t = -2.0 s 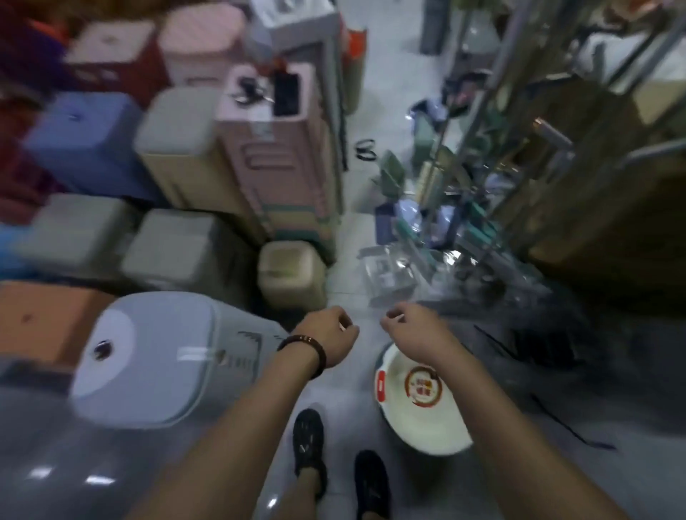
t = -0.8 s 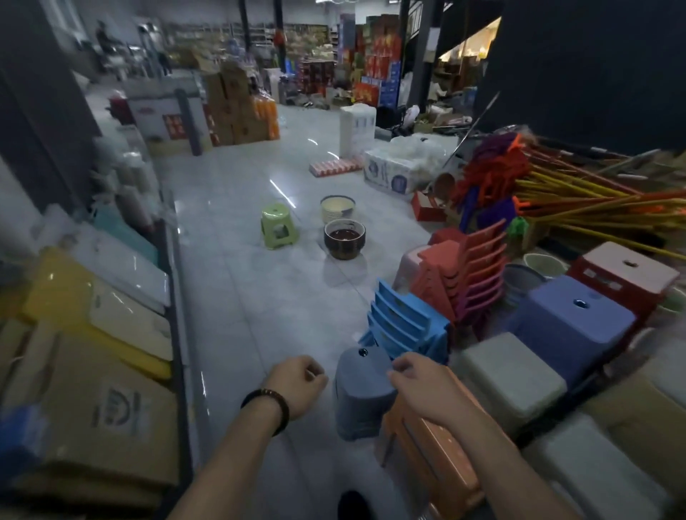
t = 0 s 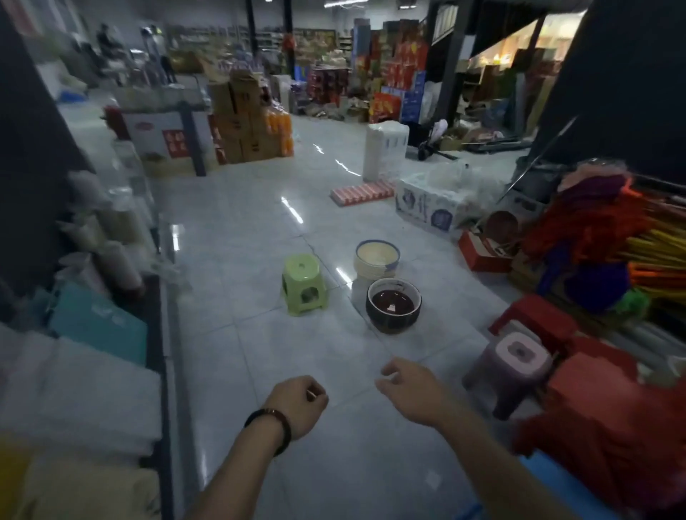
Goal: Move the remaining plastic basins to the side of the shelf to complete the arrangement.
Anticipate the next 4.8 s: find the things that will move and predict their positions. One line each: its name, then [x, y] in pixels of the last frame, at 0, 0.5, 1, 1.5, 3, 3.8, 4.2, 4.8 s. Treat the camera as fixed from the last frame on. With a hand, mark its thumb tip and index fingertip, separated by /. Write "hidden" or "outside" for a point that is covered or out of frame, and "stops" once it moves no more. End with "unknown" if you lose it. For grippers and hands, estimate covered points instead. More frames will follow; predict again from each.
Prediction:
cream plastic basin stack with blue rim: [376, 259] [376, 259] [376, 259] [376, 259] [377, 259] [400, 216] [412, 183] [393, 210]
left hand: [327, 395]/[326, 399] [329, 263]/[327, 267] [336, 205]/[334, 210] [351, 185]/[349, 189] [368, 245]/[369, 248] [395, 199]/[395, 202] [419, 167]/[413, 167] [429, 192]/[423, 197]
right hand: [377, 378]/[382, 375] [371, 267]/[375, 270] [367, 210]/[369, 217] [379, 194]/[377, 195] [395, 260]/[390, 266] [414, 221]/[412, 226] [415, 187]/[416, 193] [365, 196]/[370, 221]

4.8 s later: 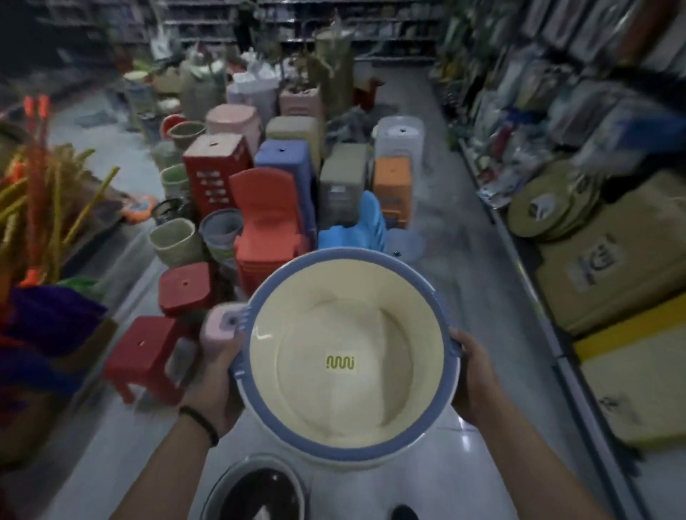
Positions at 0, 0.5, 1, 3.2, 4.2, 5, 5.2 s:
cream plastic basin stack with blue rim: [346, 355] [486, 221] [537, 138] [427, 64] [397, 105] [425, 39] [425, 39]
left hand: [246, 337]/[268, 340] [421, 195]/[415, 214] [488, 121]/[496, 127] [409, 73]/[413, 78] [393, 118]/[393, 121] [417, 59]/[421, 61] [432, 55]/[436, 58]
right hand: [441, 330]/[423, 333] [564, 216]/[546, 221] [593, 131]/[586, 147] [429, 63]/[428, 68] [397, 110]/[397, 113] [411, 58]/[411, 59] [427, 51]/[424, 56]

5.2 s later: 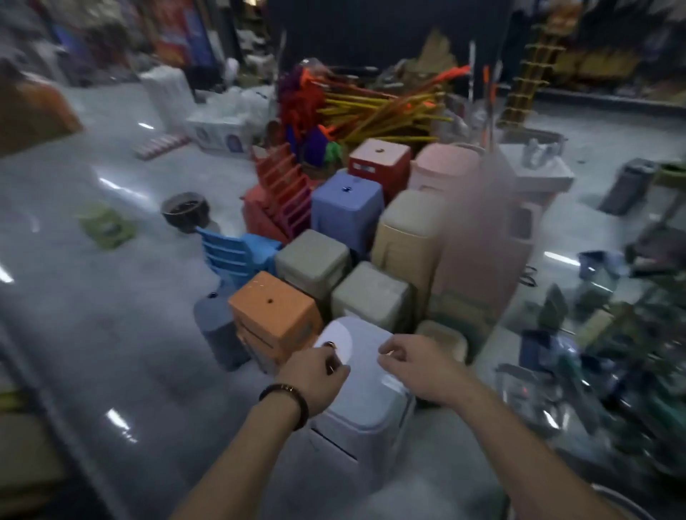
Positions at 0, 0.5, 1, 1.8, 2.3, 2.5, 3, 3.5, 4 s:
left hand: [348, 364]/[336, 377] [135, 299]/[134, 304] [37, 237]/[40, 246] [68, 168]/[69, 173] [80, 142]/[80, 145] [88, 138]/[87, 141] [116, 141]/[116, 144] [162, 177]/[163, 179] [176, 194]/[179, 200]
right hand: [377, 355]/[378, 353] [188, 277]/[187, 281] [63, 209]/[74, 209] [88, 165]/[93, 167] [101, 143]/[107, 146] [108, 138]/[110, 139] [142, 148]/[144, 150] [178, 186]/[183, 193] [187, 210]/[188, 214]

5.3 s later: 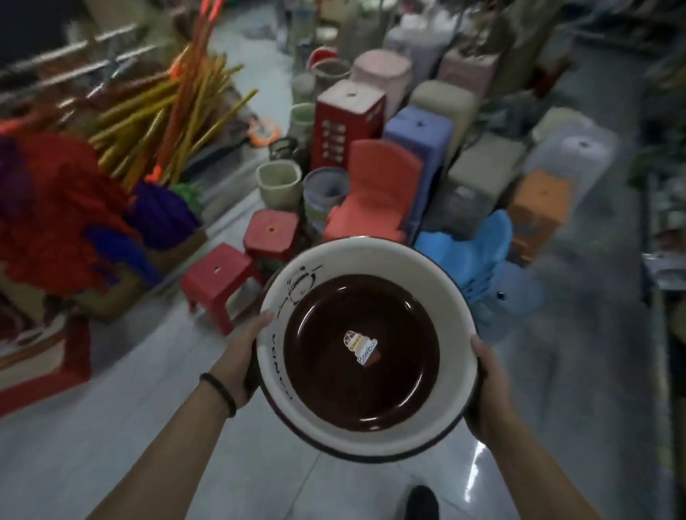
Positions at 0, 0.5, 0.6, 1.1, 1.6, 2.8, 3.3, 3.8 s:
brown and white panda basin stack: [367, 348] [673, 272] outside outside outside outside [633, 75] [587, 110]
left hand: [276, 314]/[294, 320] [603, 211]/[601, 233] [648, 199]/[635, 223] outside outside outside [621, 72]/[616, 75] [583, 106]/[577, 108]
right hand: [468, 338]/[443, 350] outside outside outside outside outside [658, 64]/[651, 70] [603, 102]/[598, 107]

